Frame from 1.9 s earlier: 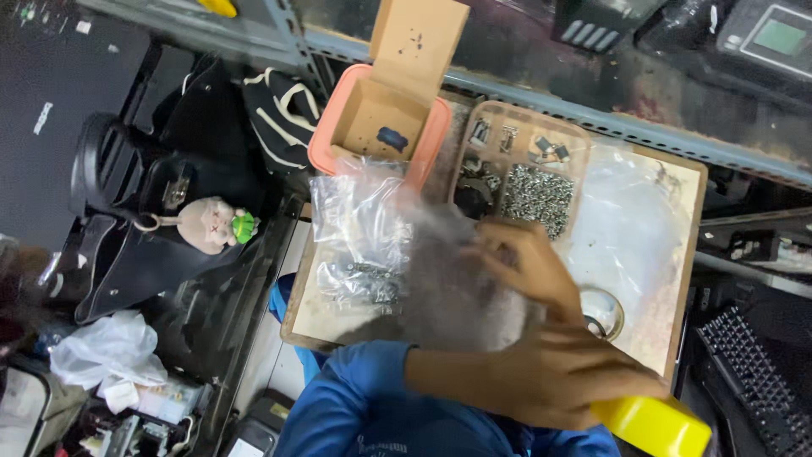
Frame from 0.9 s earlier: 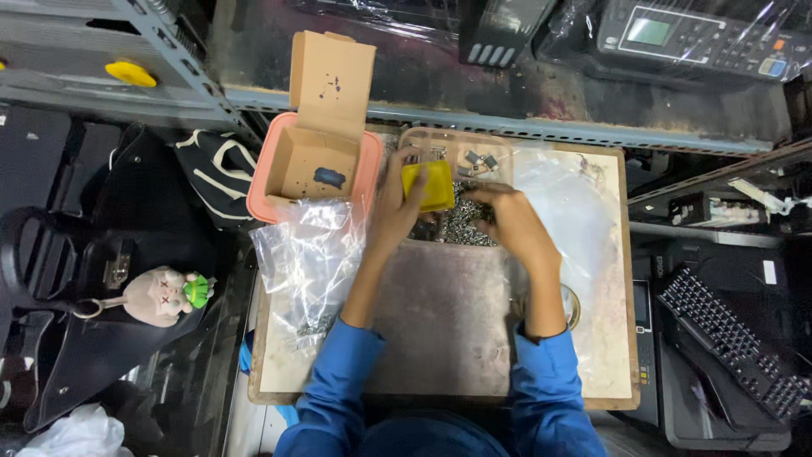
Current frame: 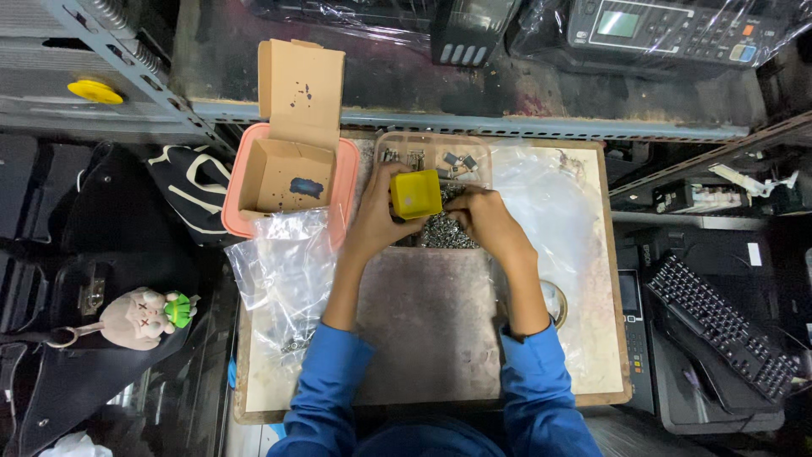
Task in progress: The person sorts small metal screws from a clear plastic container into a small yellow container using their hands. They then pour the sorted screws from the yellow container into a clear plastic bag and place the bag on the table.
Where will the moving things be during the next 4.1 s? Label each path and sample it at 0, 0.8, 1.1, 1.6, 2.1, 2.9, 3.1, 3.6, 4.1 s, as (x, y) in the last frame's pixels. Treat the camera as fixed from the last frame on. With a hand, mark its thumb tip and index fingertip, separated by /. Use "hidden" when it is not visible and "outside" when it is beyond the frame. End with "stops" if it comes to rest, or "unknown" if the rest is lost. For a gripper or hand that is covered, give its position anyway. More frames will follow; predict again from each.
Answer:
right hand: (454, 216)/(447, 216) (449, 198)/(445, 194) (461, 214)/(453, 213) (448, 221)/(441, 219) (449, 217)/(446, 208) (473, 198)/(478, 184) (468, 194)/(468, 182) (456, 195)/(461, 186) (460, 229)/(455, 214)

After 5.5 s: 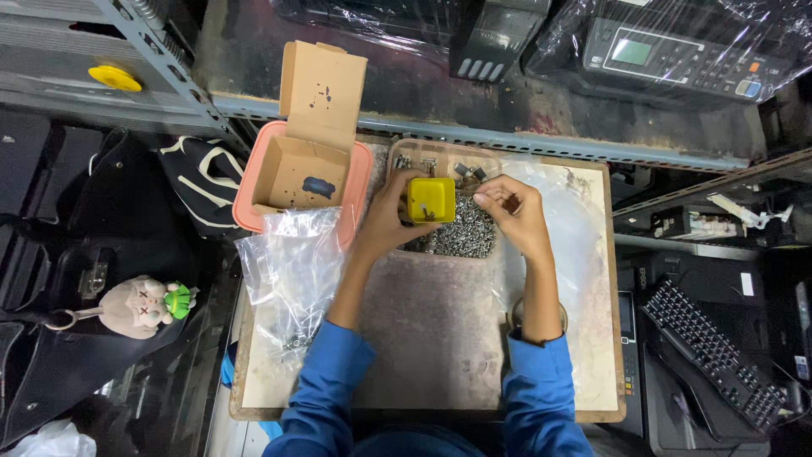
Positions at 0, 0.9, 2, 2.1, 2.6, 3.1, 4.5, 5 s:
right hand: (472, 196)/(474, 189) (462, 227)/(456, 221) (465, 222)/(461, 224) (461, 224)/(458, 224) (465, 234)/(461, 227) (475, 198)/(478, 195) (480, 224)/(476, 224) (470, 199)/(461, 189)

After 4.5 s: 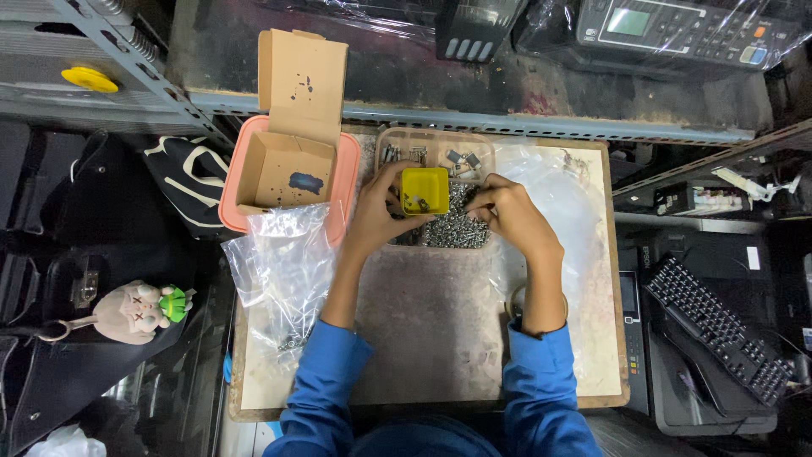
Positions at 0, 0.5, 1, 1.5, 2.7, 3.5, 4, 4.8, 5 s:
right hand: (473, 213)/(468, 213) (458, 189)/(449, 179) (484, 220)/(474, 212) (477, 221)/(473, 215) (473, 215)/(466, 212) (470, 205)/(469, 199) (452, 191)/(457, 190) (470, 205)/(472, 202) (468, 208)/(477, 201)

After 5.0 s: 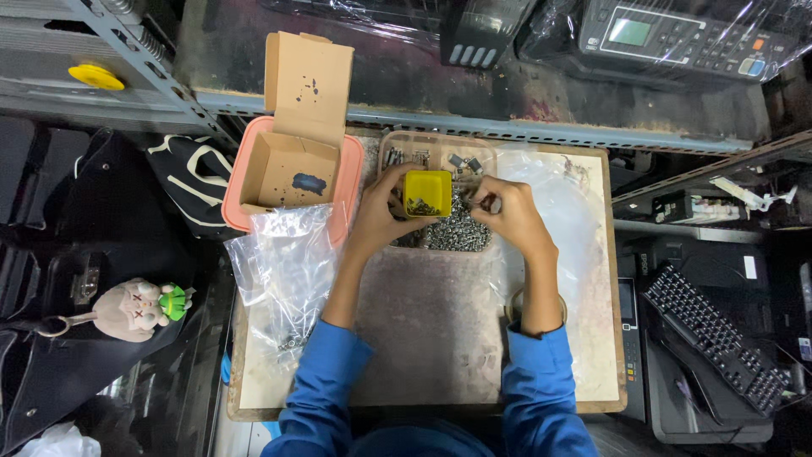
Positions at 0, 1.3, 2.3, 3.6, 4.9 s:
right hand: (469, 212)/(478, 205) (459, 196)/(457, 196) (442, 233)/(444, 226) (445, 208)/(445, 207) (445, 239)/(444, 227)

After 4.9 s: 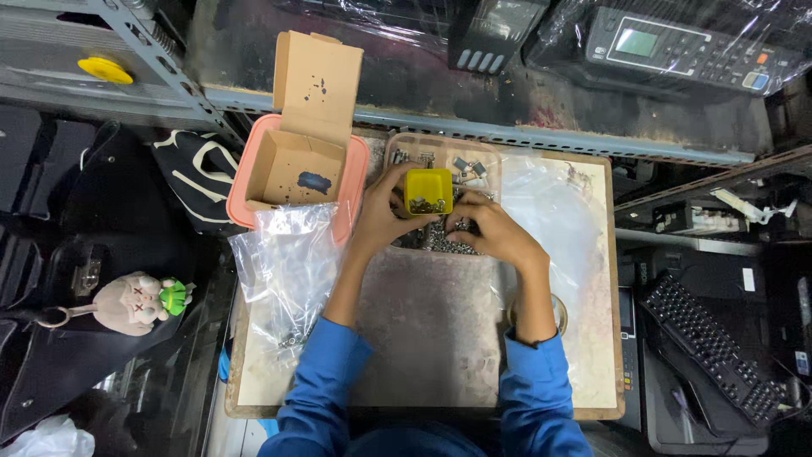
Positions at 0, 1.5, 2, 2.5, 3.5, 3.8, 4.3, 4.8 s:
left hand: (439, 218)/(423, 163) (437, 217)/(421, 164) (445, 230)/(440, 170) (436, 219)/(416, 165) (440, 209)/(418, 162) (444, 208)/(422, 159) (450, 212)/(439, 163) (446, 210)/(431, 156)
right hand: (449, 240)/(448, 228) (461, 227)/(463, 225) (442, 210)/(438, 209) (460, 224)/(455, 221) (457, 223)/(460, 220) (455, 230)/(456, 227) (465, 217)/(463, 214) (465, 224)/(464, 222)

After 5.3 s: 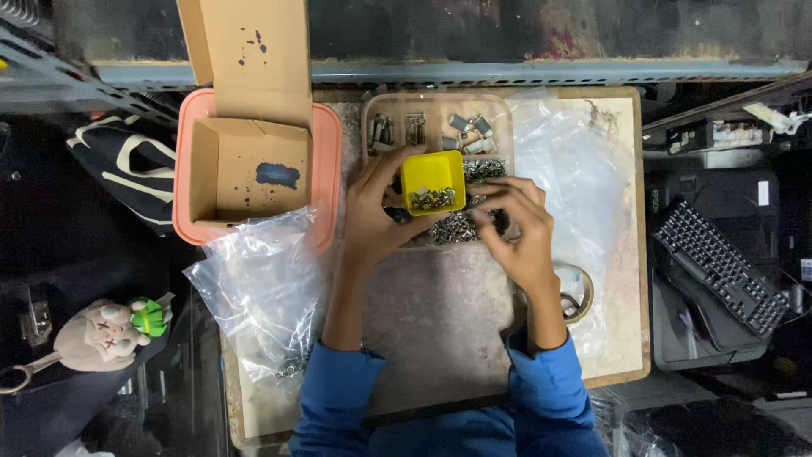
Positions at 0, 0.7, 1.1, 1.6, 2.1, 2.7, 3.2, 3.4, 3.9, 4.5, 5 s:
small yellow container: (433, 183) (433, 184) (436, 188) (442, 188) (444, 188) (439, 190) (441, 191) stops
left hand: (452, 215)/(422, 147) (454, 216)/(425, 147) (455, 220)/(430, 152) (457, 220)/(435, 153) (460, 218)/(437, 155) (453, 217)/(432, 156) (457, 219)/(435, 158) stops
right hand: (471, 207)/(474, 213) (451, 220)/(450, 224) (495, 198)/(494, 193) (489, 213)/(489, 203) (477, 220)/(473, 214) (495, 192)/(482, 191) (487, 201)/(482, 201) (481, 211)/(478, 202) (498, 193)/(492, 194) (488, 204)/(486, 200) (493, 210)/(481, 198)

